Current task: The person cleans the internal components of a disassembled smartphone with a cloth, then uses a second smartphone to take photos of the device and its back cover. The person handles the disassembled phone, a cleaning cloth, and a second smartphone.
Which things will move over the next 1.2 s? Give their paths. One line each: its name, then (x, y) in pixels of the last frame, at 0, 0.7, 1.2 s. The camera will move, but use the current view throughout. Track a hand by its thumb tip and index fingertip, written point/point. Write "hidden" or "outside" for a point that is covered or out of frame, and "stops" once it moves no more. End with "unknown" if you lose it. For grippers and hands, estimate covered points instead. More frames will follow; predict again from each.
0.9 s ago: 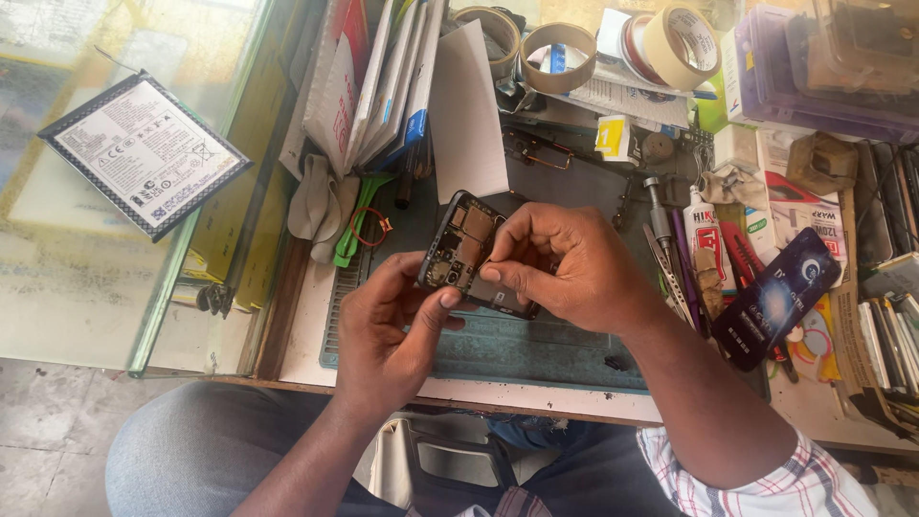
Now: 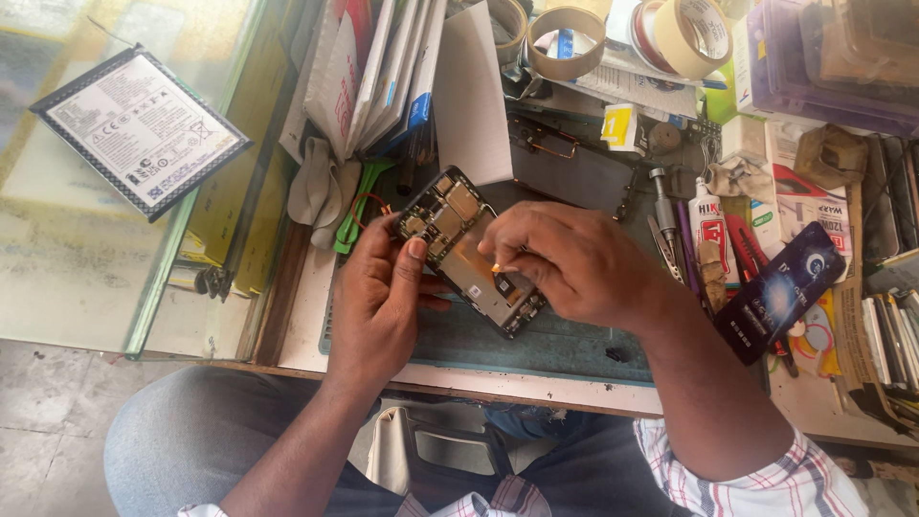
orange flex ribbon cable: (497, 271) (514, 296) (538, 299)
right hand: (495, 261)/(511, 252) (538, 275)/(546, 271) (588, 325)/(564, 319)

